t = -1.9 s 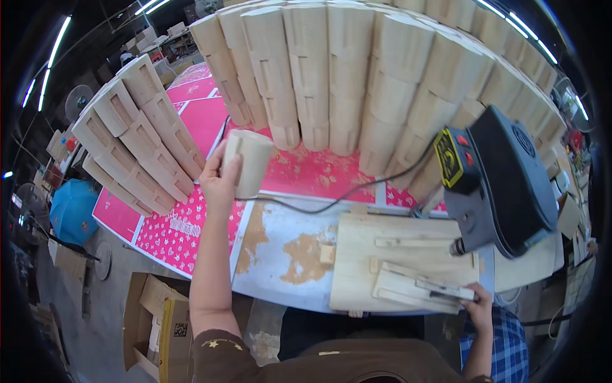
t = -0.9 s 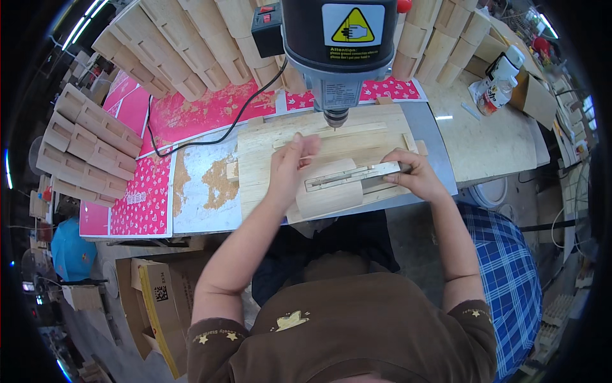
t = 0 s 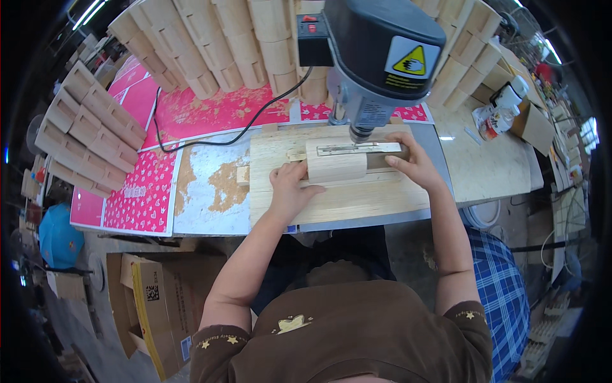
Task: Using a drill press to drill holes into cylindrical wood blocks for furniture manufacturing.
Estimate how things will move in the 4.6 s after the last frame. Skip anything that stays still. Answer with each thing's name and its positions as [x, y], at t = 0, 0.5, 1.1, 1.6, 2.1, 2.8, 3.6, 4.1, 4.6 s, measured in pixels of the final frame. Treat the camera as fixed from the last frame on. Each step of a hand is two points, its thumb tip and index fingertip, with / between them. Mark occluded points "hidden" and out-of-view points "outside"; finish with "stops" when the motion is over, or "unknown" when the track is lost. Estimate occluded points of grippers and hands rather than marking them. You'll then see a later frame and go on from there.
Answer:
slotted cylindrical wood block: [337, 161] [335, 161] [336, 160] [354, 156] [358, 158] [363, 153] [312, 196] [351, 156] [335, 158]
wooden drilling jig with guide arm: [365, 164] [366, 165] [368, 161] [385, 159] [383, 160] [389, 155] [365, 198] [377, 160] [367, 162]
drill press feed lever: hidden [436, 73] [418, 127] [435, 76] [412, 129] hidden hidden hidden hidden
left hand: [321, 192]/[314, 163] [320, 192]/[315, 167] [320, 187]/[316, 170] [338, 187]/[331, 162] [340, 188]/[330, 167] [350, 181]/[336, 162] [295, 185]/[290, 201] [333, 197]/[321, 161] [320, 192]/[313, 158]
right hand: [388, 157]/[389, 138] [437, 42]/[432, 45] [414, 142]/[413, 139] [440, 43]/[437, 62] [406, 152]/[403, 146] [411, 142]/[411, 121] [394, 193]/[401, 179] [393, 163]/[396, 141] [439, 74]/[452, 47]

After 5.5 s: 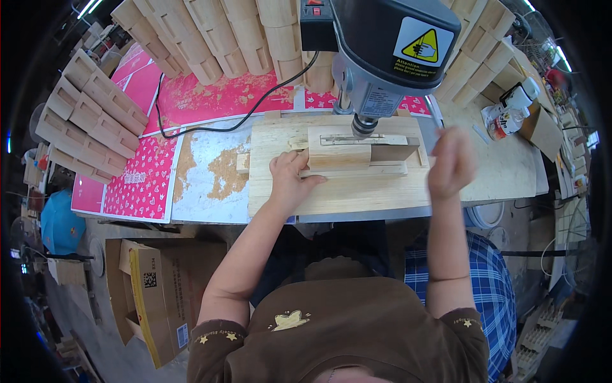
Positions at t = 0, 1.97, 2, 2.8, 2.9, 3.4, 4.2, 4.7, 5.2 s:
slotted cylindrical wood block: [339, 148] [282, 184] [276, 187] [320, 189] [332, 184] [344, 148] [337, 150] [338, 150] [357, 148]
wooden drilling jig with guide arm: [371, 153] [383, 161] [382, 164] [370, 186] [369, 183] [374, 152] [369, 153] [368, 153] [386, 151]
drill press feed lever: [435, 114] hidden hidden hidden hidden hidden [439, 100] [433, 103] [429, 96]
left hand: [321, 181]/[315, 158] [296, 190]/[282, 185] [291, 188]/[278, 186] [297, 167]/[294, 184] [306, 166]/[304, 184] [325, 180]/[316, 154] [317, 181]/[312, 159] [319, 179]/[313, 161] [338, 178]/[331, 157]
right hand: [438, 125]/[434, 127] [412, 156]/[415, 139] [412, 161]/[413, 144] [400, 180]/[406, 163] [395, 180]/[400, 163] [390, 151]/[391, 125] [452, 95]/[449, 95] [441, 109]/[438, 117] [449, 99]/[448, 113]

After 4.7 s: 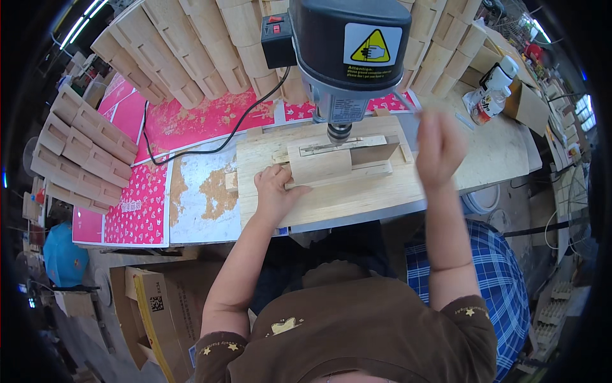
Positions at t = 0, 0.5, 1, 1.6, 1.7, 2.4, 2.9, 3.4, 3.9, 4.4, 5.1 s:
slotted cylindrical wood block: [319, 160] [338, 155] [341, 155] [331, 168] [297, 179] [158, 200] [48, 206] [39, 176] [38, 181] stops
wooden drilling jig with guide arm: [352, 158] [370, 154] [373, 154] [370, 168] [365, 183] [357, 204] [365, 206] [371, 209] [358, 223] [353, 233] [361, 235]
drill press feed lever: [404, 101] [399, 96] [412, 92] hidden hidden hidden hidden hidden hidden hidden hidden
left hand: [307, 189]/[300, 172] [326, 187]/[317, 167] [326, 189]/[317, 167] [314, 189]/[306, 170] [284, 200]/[278, 179] [186, 205]/[163, 202] [64, 201]/[57, 213] [47, 174]/[42, 184] [117, 151]/[109, 142] [335, 172]/[336, 161] [298, 188]/[299, 169]
right hand: [413, 106]/[412, 114] [420, 95]/[421, 109] [421, 89]/[417, 84] [390, 165]/[388, 149] [399, 180]/[398, 165] [401, 199]/[398, 183] [408, 199]/[401, 183] [415, 210]/[412, 195] [408, 227]/[400, 209] [402, 243]/[394, 227] [416, 236]/[409, 222]

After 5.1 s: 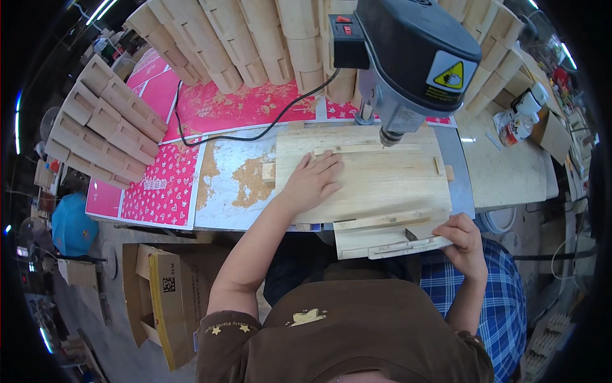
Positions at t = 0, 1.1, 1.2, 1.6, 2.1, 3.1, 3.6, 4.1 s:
slotted cylindrical wood block: [175, 14] [175, 14] [175, 14] [185, 1] [158, 42] [349, 195] [384, 182] [365, 160]
wooden drilling jig with guide arm: [392, 238] [392, 206] [392, 206] [391, 206] [391, 208] [397, 194] [410, 186] [394, 163]
left hand: [335, 185]/[338, 167] [200, 24]/[158, 27] [204, 12]/[158, 16] [203, 9]/[160, 21] [170, 53]/[155, 52] [340, 191]/[341, 178] [365, 202]/[355, 179] [346, 189]/[339, 167]
right hand: [442, 245]/[438, 231] [433, 215]/[434, 201] [431, 217]/[433, 203] [429, 216]/[431, 201] [429, 218]/[431, 203] [427, 189]/[424, 175] [429, 185]/[428, 168] [412, 163]/[412, 146]

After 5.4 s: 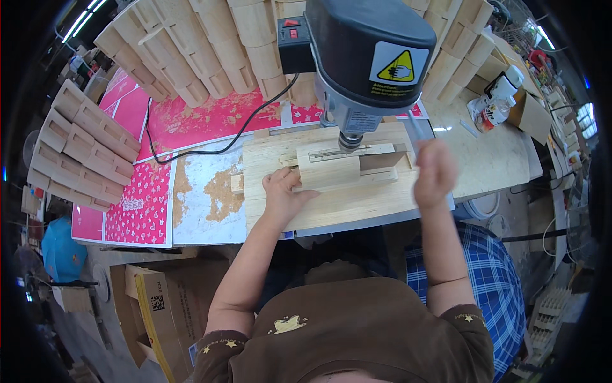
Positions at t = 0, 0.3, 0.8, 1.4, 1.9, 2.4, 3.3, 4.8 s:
slotted cylindrical wood block: [328, 165] [356, 159] [350, 160] [355, 154] [284, 184] [324, 186] [329, 163] [349, 161]
wooden drilling jig with guide arm: [361, 164] [386, 161] [379, 160] [385, 155] [356, 169] [363, 187] [361, 163] [380, 160]
left hand: [315, 196]/[310, 179] [337, 191]/[333, 173] [332, 190]/[326, 175] [341, 187]/[331, 170] [276, 204]/[267, 195] [309, 183]/[302, 193] [316, 193]/[310, 174] [334, 190]/[328, 173]
right hand: [419, 141]/[415, 139] [423, 12]/[420, 22] [399, 152]/[396, 146] [431, 47]/[423, 35] [391, 166]/[396, 151] [388, 181]/[391, 166] [429, 70]/[434, 54] [422, 143]/[419, 140]

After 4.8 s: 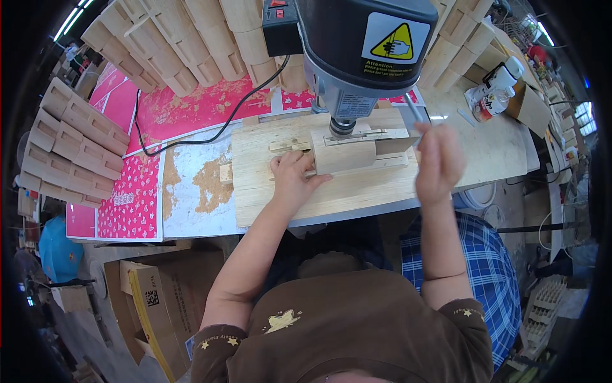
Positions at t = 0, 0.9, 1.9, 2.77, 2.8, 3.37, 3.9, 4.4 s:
slotted cylindrical wood block: [343, 148] [344, 150] [292, 196] [328, 149] [328, 148] [326, 150] [325, 150] [345, 148]
wooden drilling jig with guide arm: [376, 147] [375, 149] [354, 193] [360, 150] [360, 150] [359, 152] [358, 153] [378, 150]
drill press feed lever: [413, 109] hidden hidden hidden hidden [441, 73] [428, 104] [420, 106]
left hand: [328, 179]/[321, 161] [320, 179]/[314, 164] [261, 191]/[264, 202] [314, 182]/[298, 152] [313, 183]/[298, 154] [309, 183]/[300, 160] [309, 183]/[299, 161] [328, 180]/[318, 154]
right hand: [421, 131]/[417, 127] [384, 148]/[386, 132] [382, 185]/[388, 172] [372, 149]/[377, 123] [372, 148]/[378, 121] [451, 44]/[445, 44] [437, 104]/[429, 108] [436, 115]/[428, 118]

